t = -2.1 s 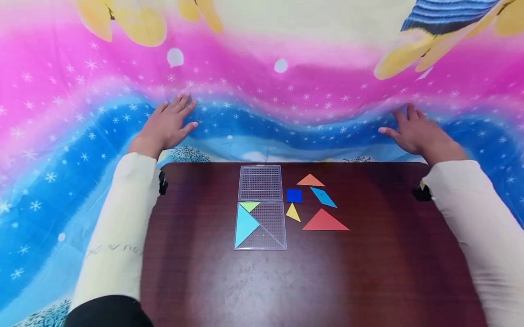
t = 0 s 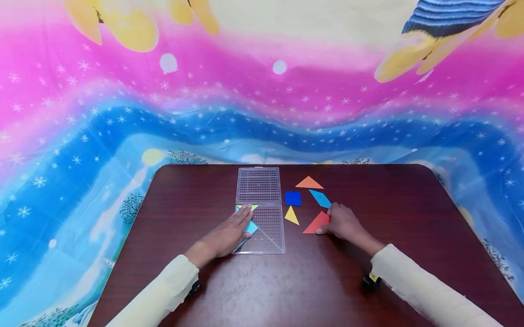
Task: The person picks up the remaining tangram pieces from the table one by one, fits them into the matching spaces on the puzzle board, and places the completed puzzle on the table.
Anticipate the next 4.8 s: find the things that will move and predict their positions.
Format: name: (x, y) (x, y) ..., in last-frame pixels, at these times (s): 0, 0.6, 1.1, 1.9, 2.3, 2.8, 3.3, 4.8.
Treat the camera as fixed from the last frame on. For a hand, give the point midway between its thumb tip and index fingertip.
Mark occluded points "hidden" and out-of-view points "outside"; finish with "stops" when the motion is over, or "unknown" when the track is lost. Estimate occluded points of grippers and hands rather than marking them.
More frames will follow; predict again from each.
large red triangle piece: (323, 225) (325, 226) (325, 217) (304, 215) (294, 215) (280, 216) (272, 220) (258, 239)
right hand: (326, 226) (331, 223) (330, 211) (310, 208) (299, 209) (286, 210) (277, 214) (262, 231)

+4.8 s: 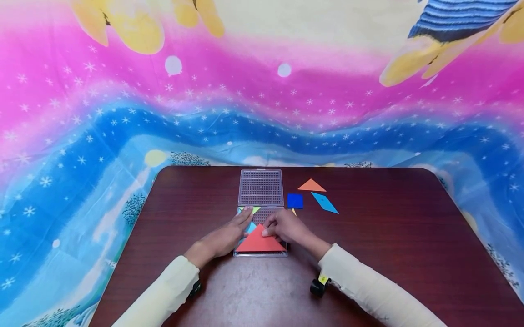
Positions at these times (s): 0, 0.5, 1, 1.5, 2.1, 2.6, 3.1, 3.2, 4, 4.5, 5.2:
right hand: (264, 234) (264, 238) (264, 240) (266, 241) (264, 239) (264, 239) (264, 239) (265, 239) (266, 236) (266, 238) (290, 217)

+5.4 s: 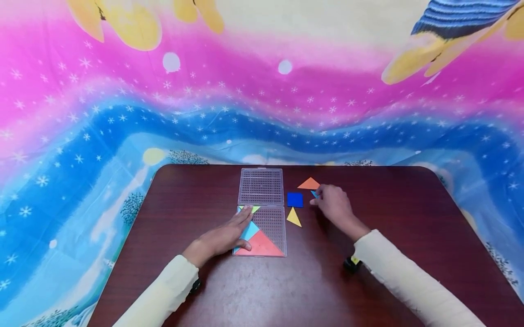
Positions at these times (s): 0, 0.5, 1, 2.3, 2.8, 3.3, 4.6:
light blue parallelogram piece: (315, 194) (321, 199) (322, 199) (328, 201) (318, 203) (300, 207) (279, 219)
left hand: (255, 230) (255, 231) (257, 231) (256, 231) (258, 234) (259, 237) (260, 239)
right hand: (315, 199) (324, 201) (326, 198) (330, 196) (320, 195) (302, 200) (281, 210)

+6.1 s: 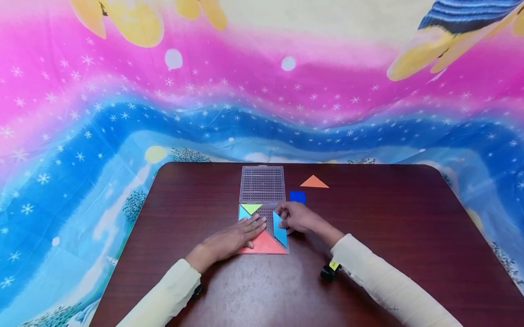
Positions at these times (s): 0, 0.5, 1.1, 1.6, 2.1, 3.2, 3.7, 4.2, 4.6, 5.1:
right hand: (279, 221) (278, 223) (277, 221) (278, 222) (277, 220) (277, 221) (277, 220) (279, 219) (287, 203) (297, 196)

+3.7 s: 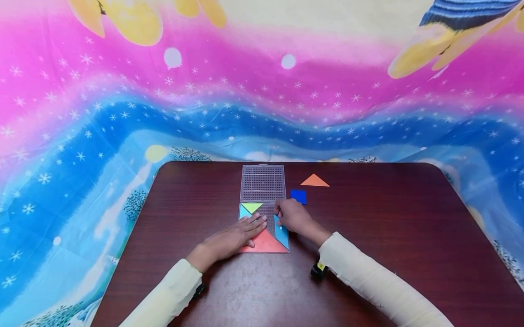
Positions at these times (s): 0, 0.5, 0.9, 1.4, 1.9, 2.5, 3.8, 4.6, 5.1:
dark blue square piece: (298, 196) (298, 196) (297, 196) (295, 195) (298, 195) (282, 194) (266, 209) (263, 213) (263, 214)
right hand: (278, 219) (279, 218) (287, 202) (297, 195) (300, 192) (285, 188) (271, 202) (267, 207) (267, 207)

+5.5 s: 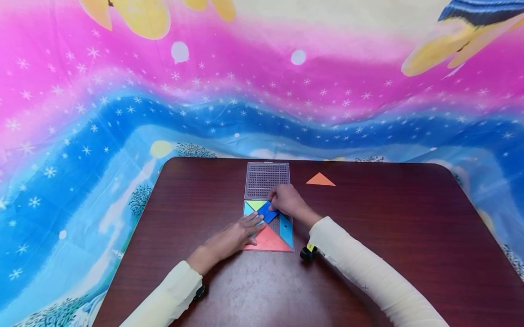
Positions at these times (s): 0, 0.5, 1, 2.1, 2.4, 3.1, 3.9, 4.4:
right hand: (271, 204) (271, 204) (272, 204) (271, 203) (279, 198) (305, 215) (311, 210) (306, 214)

